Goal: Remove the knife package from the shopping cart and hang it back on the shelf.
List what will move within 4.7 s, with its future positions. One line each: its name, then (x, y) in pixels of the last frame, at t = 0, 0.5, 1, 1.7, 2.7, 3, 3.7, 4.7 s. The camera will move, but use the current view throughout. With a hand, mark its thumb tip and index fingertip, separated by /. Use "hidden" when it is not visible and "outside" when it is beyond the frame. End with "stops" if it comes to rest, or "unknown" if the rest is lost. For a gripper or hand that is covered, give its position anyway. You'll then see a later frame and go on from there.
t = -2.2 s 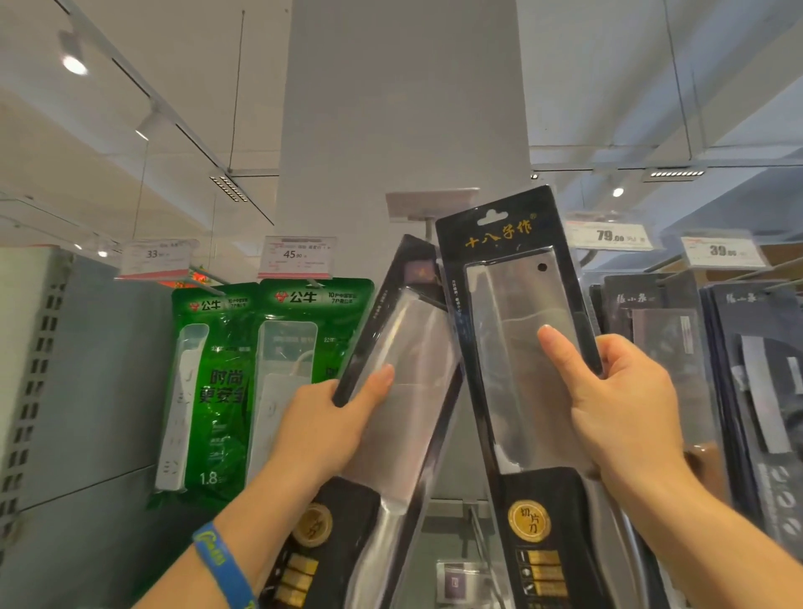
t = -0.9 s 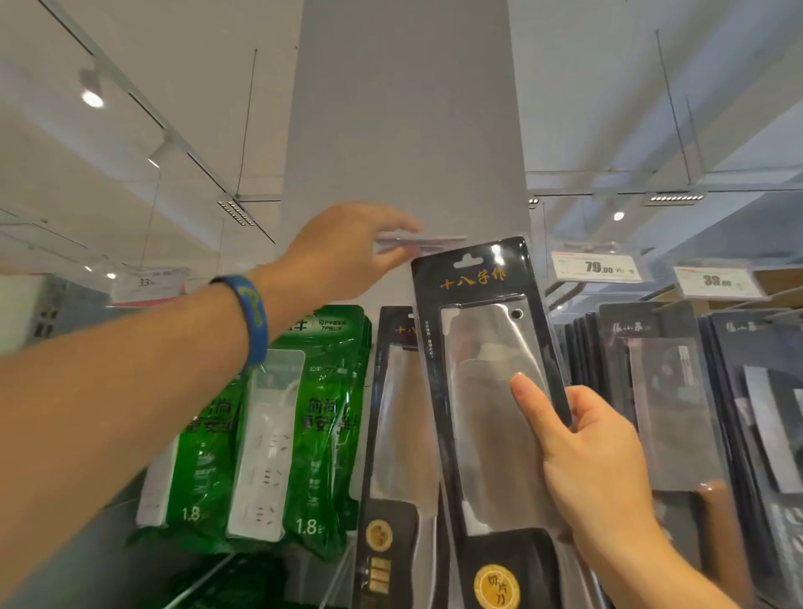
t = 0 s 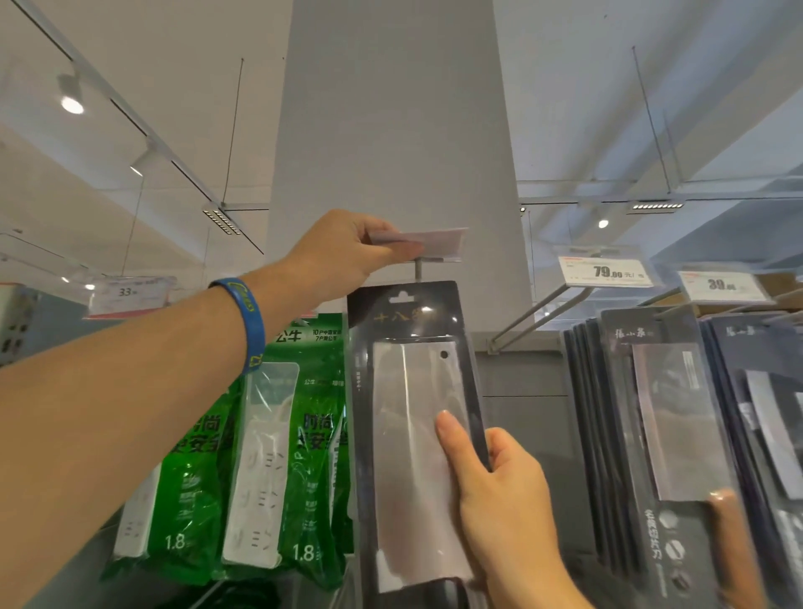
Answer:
packaged cleaver on black card: (420, 465) (432, 472) (426, 474) (424, 486) (414, 467) (414, 467) hidden hidden
hinged price tag holder: (420, 242) (421, 240) (422, 247) (426, 265) (430, 275) hidden hidden hidden
left hand: (420, 242)/(414, 253) (423, 240)/(415, 249) (424, 246)/(415, 252) (419, 271)/(415, 250) (442, 600)/(451, 586) outside unknown
right hand: (446, 419)/(466, 476) (462, 404)/(498, 470) (451, 409)/(475, 463) (438, 409)/(456, 434) outside unknown

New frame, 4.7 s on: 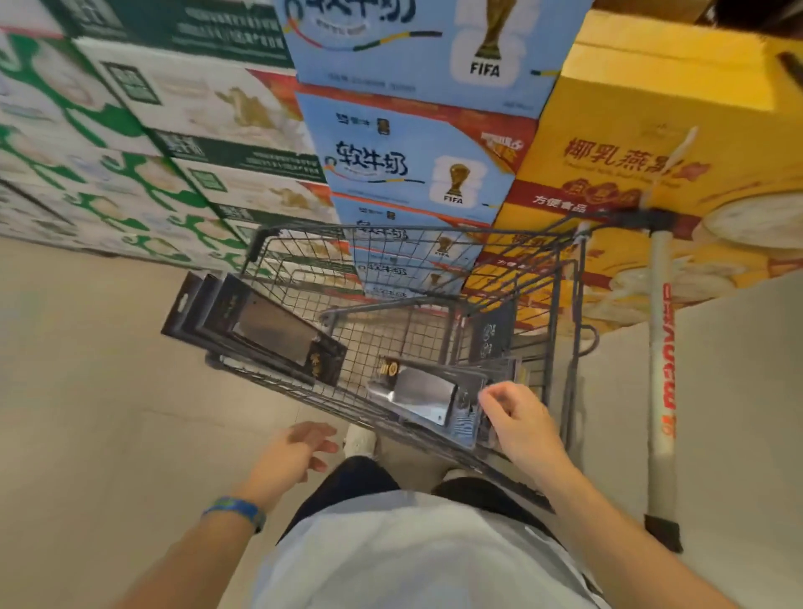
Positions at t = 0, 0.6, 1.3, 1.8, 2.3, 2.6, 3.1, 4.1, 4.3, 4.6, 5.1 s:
packaged cleaver on black card: hidden hidden hidden (416, 117) (299, 244) (323, 256) (545, 373) hidden hidden hidden hidden
packaged cleaver on black card: (427, 396) (427, 396) (398, 369) (374, 264) (358, 288) (437, 304) (740, 553) hidden hidden hidden hidden
left hand: (319, 431)/(333, 435) (325, 368)/(334, 381) (363, 370)/(386, 310) (370, 252)/(364, 252) (303, 246)/(333, 259) (312, 255)/(306, 278) (554, 391)/(520, 389) unknown
right hand: (482, 391)/(477, 399) (466, 400)/(484, 376) (424, 348)/(427, 352) (395, 189)/(475, 107) (329, 278)/(370, 261) (406, 308)/(442, 296) (779, 608)/(792, 607) unknown

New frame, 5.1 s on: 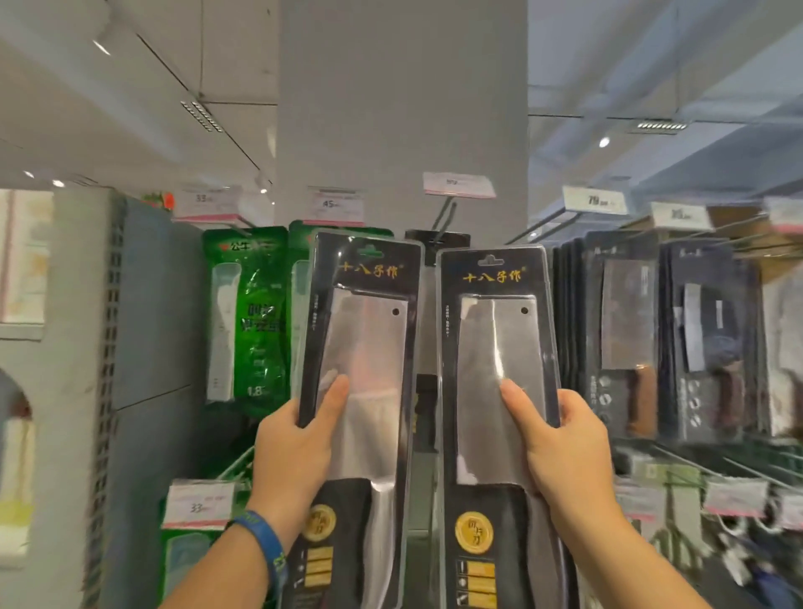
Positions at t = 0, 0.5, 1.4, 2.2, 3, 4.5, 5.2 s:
packaged cleaver on black card: (358, 421) (428, 374) (429, 346) (433, 355) (431, 354) (430, 364) (436, 345)
packaged cleaver on black card: (502, 433) (553, 367) (549, 336) (538, 352) (539, 358) (527, 367) (506, 362)
left hand: (349, 379)/(348, 405) (404, 337)/(390, 375) (410, 309)/(390, 352) (421, 308)/(401, 338) (428, 308)/(404, 348) (419, 309)/(400, 337) (436, 185)/(437, 164)
right hand: (511, 379)/(527, 413) (562, 329)/(604, 375) (552, 294)/(587, 336) (548, 306)/(580, 349) (552, 313)/(587, 356) (539, 333)/(583, 375) (518, 341)/(533, 381)

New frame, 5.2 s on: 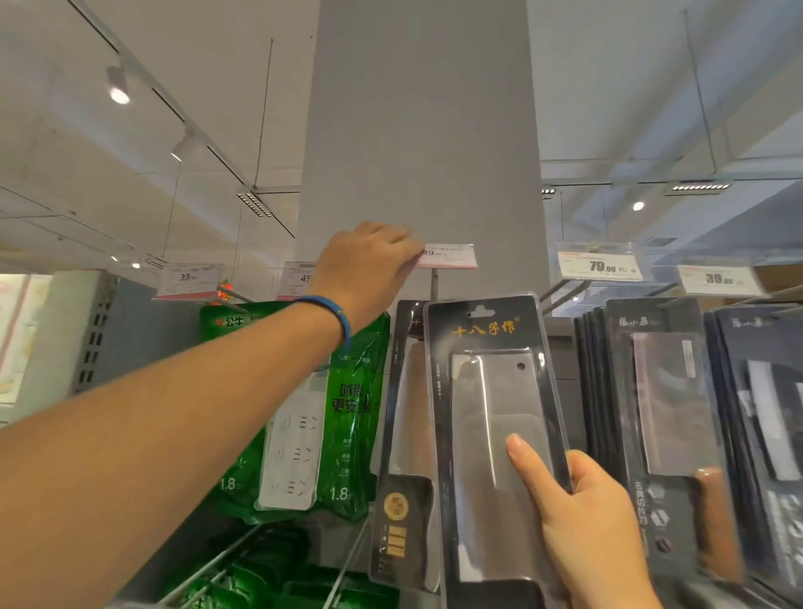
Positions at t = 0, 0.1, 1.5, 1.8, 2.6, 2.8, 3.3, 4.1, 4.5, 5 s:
packaged cleaver on black card: (498, 471) (492, 474) (451, 454) (452, 455) (432, 458) (446, 454) (471, 459) (439, 455) (417, 437) (417, 437)
left hand: (412, 256)/(416, 235) (413, 245)/(415, 242) (411, 258)/(412, 246) (408, 262)/(410, 248) (410, 260)/(410, 246) (409, 261)/(409, 246) (413, 262)/(412, 245) (415, 302)/(412, 251) (395, 505)/(408, 496) outside
right hand: (508, 445)/(538, 498) (502, 453)/(532, 509) (448, 399)/(487, 456) (441, 406)/(492, 455) (419, 405)/(443, 443) (432, 402)/(450, 442) (469, 382)/(480, 434) (450, 395)/(482, 411) (506, 504)/(507, 515) unknown

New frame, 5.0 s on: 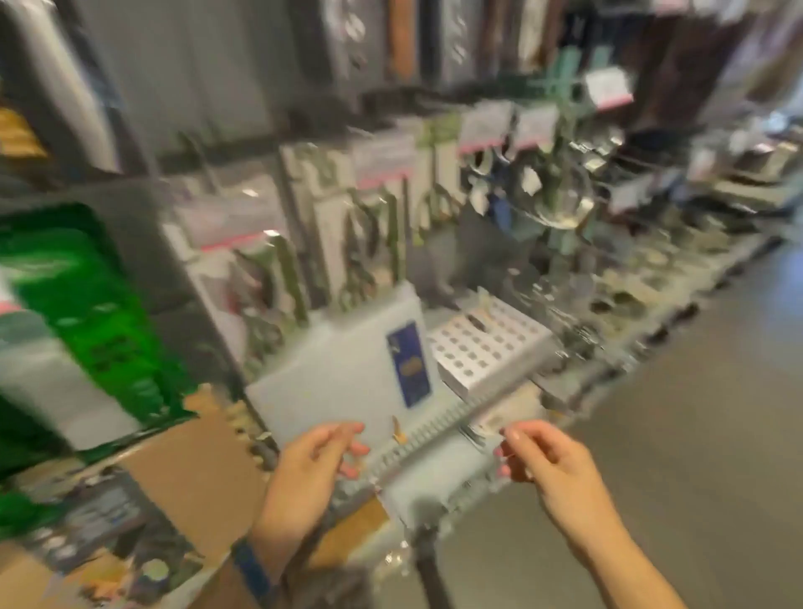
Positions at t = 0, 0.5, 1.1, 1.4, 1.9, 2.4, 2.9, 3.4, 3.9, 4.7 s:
left hand: (352, 443)/(370, 448) outside outside unknown
right hand: (517, 457)/(510, 463) outside unknown

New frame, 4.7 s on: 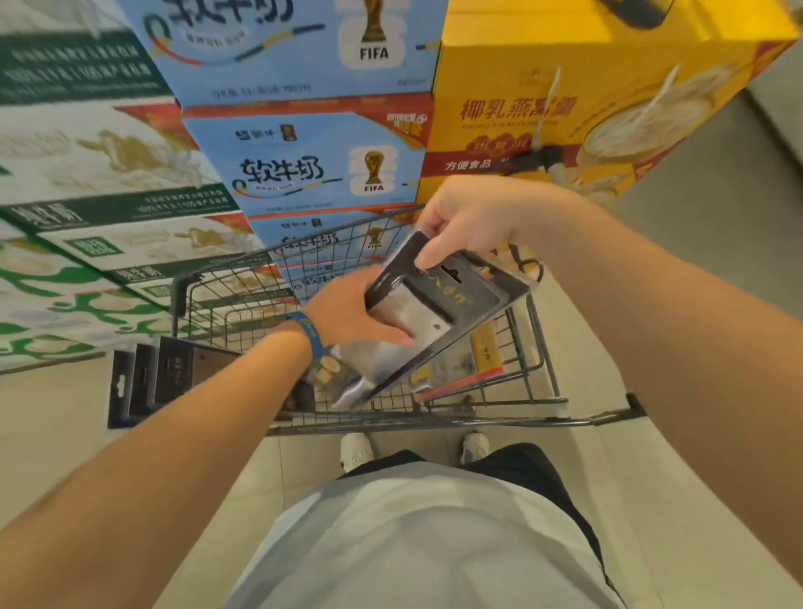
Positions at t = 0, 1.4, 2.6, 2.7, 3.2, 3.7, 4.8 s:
packaged cleaver on black card: (502, 279) outside hidden hidden hidden hidden hidden
packaged cleaver on black card: (408, 324) outside hidden hidden hidden hidden hidden
left hand: (415, 336)/(408, 289) outside unknown
right hand: (413, 261)/(424, 260) outside unknown

